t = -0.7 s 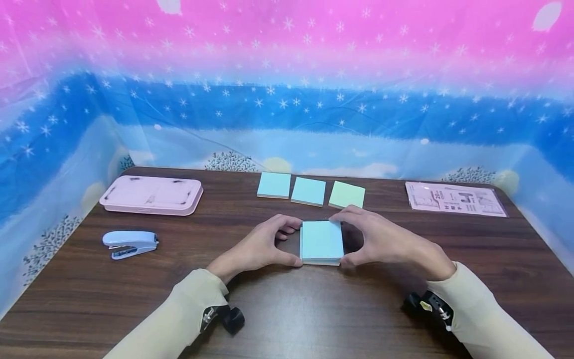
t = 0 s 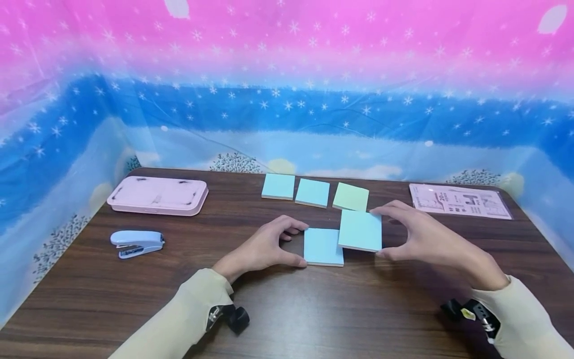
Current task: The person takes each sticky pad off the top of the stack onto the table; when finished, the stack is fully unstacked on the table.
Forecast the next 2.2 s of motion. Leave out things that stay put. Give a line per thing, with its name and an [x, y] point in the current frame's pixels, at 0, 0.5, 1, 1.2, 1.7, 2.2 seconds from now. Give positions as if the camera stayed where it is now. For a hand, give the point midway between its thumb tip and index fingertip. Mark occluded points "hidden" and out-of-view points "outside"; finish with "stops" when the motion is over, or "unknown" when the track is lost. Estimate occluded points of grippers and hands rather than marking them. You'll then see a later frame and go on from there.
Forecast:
light blue sticky pad: [361, 230] [375, 232] stops
right hand: [362, 231] [378, 232] stops

